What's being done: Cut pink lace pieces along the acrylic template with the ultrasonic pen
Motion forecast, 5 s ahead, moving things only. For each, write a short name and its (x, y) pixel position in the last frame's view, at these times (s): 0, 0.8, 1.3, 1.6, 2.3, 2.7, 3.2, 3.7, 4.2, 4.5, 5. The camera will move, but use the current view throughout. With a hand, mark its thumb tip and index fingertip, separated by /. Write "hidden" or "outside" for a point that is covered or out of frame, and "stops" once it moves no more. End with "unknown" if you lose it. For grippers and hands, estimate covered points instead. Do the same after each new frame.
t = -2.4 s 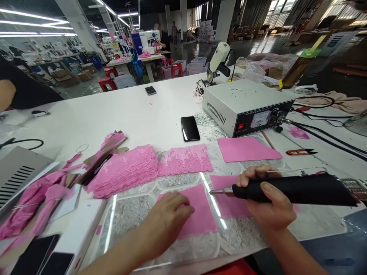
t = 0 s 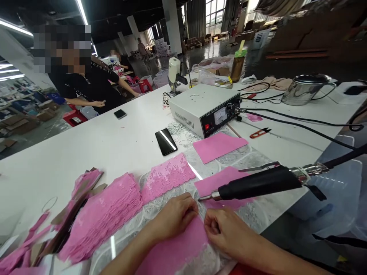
black ultrasonic pen: (258, 184) (258, 184) (258, 184) (258, 184) (258, 184) (264, 186) (251, 184) (233, 187) (226, 187) (226, 187) (242, 202)
pink lined lace piece: (175, 248) (178, 245) (179, 244) (180, 244) (176, 240) (175, 244) (168, 238) stops
left hand: (191, 211)/(195, 218) (188, 214)/(194, 218) (189, 211)/(195, 217) (190, 212)/(195, 218) (197, 190)/(203, 193) (190, 193)/(198, 193) (203, 267)/(208, 245) (202, 273)/(209, 251) (202, 271)/(209, 254) stops
right hand: (212, 228)/(210, 235) (212, 228)/(212, 234) (212, 230)/(212, 234) (213, 231)/(215, 234) (232, 204)/(232, 210) (248, 182)/(246, 167) (239, 176)/(234, 174) (225, 179)/(220, 178) (217, 181)/(214, 179) (214, 184)/(213, 180) (241, 204)/(231, 195)

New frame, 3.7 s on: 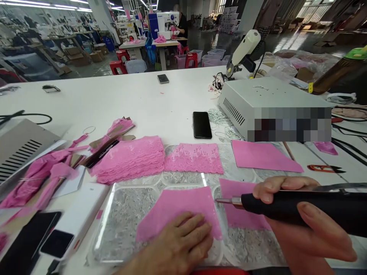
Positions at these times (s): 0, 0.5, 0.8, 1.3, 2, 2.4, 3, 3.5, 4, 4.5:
black ultrasonic pen: (307, 209) (296, 204) (299, 204) (319, 231) (328, 236) (359, 188) (330, 171) (318, 172) (326, 169) outside
left hand: (205, 253)/(215, 240) (206, 252)/(215, 242) (207, 253)/(214, 242) (207, 252)/(213, 241) (207, 254)/(214, 241) (219, 231)/(227, 219) (231, 217)/(236, 199) (231, 218)/(235, 199) (228, 213)/(235, 197) (226, 205)/(235, 191)
right hand: (298, 195)/(286, 189) (286, 191)/(277, 186) (281, 192)/(274, 187) (324, 235)/(302, 215) (314, 231)/(297, 218) (332, 179)/(322, 171) (308, 164)/(301, 157) (296, 165)/(290, 158) (305, 161)/(303, 156) outside

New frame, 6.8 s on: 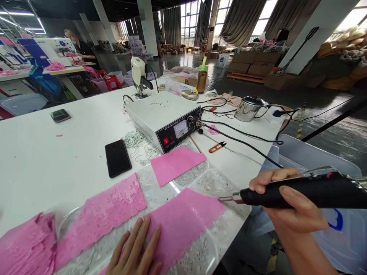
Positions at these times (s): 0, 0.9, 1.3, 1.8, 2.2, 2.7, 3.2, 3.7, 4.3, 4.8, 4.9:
black ultrasonic pen: (301, 192) (279, 190) (279, 188) (264, 183) (260, 183) (242, 184) (233, 182) (218, 187) (213, 188) (197, 205) (196, 204)
left hand: (154, 255)/(160, 228) (154, 254)/(159, 229) (155, 255)/(160, 229) (155, 256)/(160, 229) (157, 257)/(160, 229) (154, 273)/(156, 240) outside/(156, 243) outside/(157, 247) outside/(159, 253) outside/(163, 272) outside/(163, 272)
right hand: (284, 188)/(278, 183) (262, 186)/(257, 180) (260, 186)/(254, 179) (244, 181)/(240, 175) (240, 183)/(238, 177) (222, 184)/(220, 176) (209, 184)/(208, 178) (191, 193)/(190, 184) (186, 195)/(186, 189) (166, 221)/(168, 208) (166, 222)/(166, 208)

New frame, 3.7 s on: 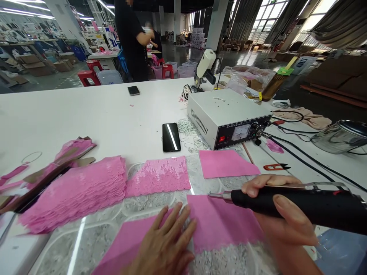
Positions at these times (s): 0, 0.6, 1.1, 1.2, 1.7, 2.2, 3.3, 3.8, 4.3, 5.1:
black ultrasonic pen: (295, 205) (285, 203) (261, 211) (259, 210) (266, 218) (267, 227) outside (343, 246) (282, 242) (282, 242)
pink lined lace piece: (132, 241) (132, 241) (132, 241) (132, 241) (132, 241) (132, 241) (132, 241) (132, 241) (132, 241) (145, 267)
pink lined lace piece: (222, 222) (222, 222) (222, 222) (222, 222) (222, 222) (222, 222) (239, 218) (225, 225) (166, 243) (144, 262)
left hand: (191, 248)/(198, 222) (191, 256)/(198, 227) outside/(201, 244) outside/(201, 244) outside/(201, 252) outside/(201, 258) (225, 221)/(232, 225) (260, 222)/(258, 223) (126, 263)/(129, 267) outside
right hand: (275, 195)/(272, 186) (265, 194)/(264, 189) (245, 206)/(244, 196) (243, 207)/(242, 196) (254, 213)/(248, 202) (253, 225)/(247, 214) outside unknown

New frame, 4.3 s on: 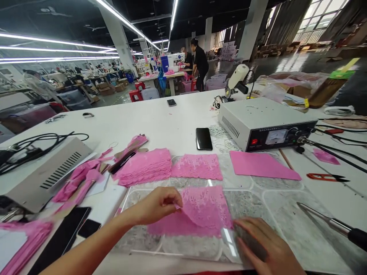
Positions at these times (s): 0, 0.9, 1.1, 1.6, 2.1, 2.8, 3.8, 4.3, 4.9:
pink lined lace piece: (175, 226) (204, 219) (203, 216) (170, 163) (156, 164) (155, 167) hidden hidden hidden
pink lined lace piece: (204, 206) (184, 217) (184, 214) (152, 162) (142, 161) stops
pink lace piece: (197, 166) (197, 166) (197, 166) (197, 166) (197, 166) (197, 166) (194, 164) (193, 163) (184, 214)
pink lace piece: hidden hidden hidden hidden hidden hidden (193, 165) (191, 164) (175, 217)
left hand: (179, 206)/(181, 209) (150, 234)/(155, 234) (150, 230)/(154, 234) (130, 154)/(131, 158) (121, 175)/(126, 178) (121, 174)/(125, 175) (180, 173)/(180, 167) (179, 173)/(177, 175) (152, 226)/(154, 232)
right hand: (244, 237)/(237, 224) (215, 242)/(207, 237) unknown

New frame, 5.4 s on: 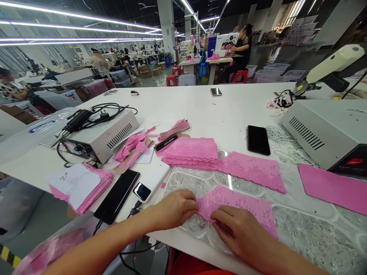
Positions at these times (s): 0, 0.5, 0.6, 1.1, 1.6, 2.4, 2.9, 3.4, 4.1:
pink lace piece: (241, 206) (241, 208) (244, 206) (315, 229) outside outside outside outside hidden
pink lace piece: (241, 209) (241, 211) (242, 209) (269, 207) (307, 207) stops
plain pink lining piece: (335, 187) (335, 187) (335, 187) (335, 187) (335, 187) (338, 183) (336, 182) (340, 184) (338, 255)
left hand: (197, 209)/(197, 217) (197, 206)/(198, 208) (198, 212)/(200, 212) (231, 219)/(242, 222) (274, 241)/(298, 241) (316, 185)/(314, 177) (316, 186)/(313, 178) (339, 193)/(330, 188) (302, 256)/(305, 265)
right hand: (217, 221)/(213, 228) (204, 208)/(207, 217) (210, 203)/(212, 212) (366, 247)/(364, 255) outside outside/(363, 204) outside/(354, 199) outside/(360, 204) outside

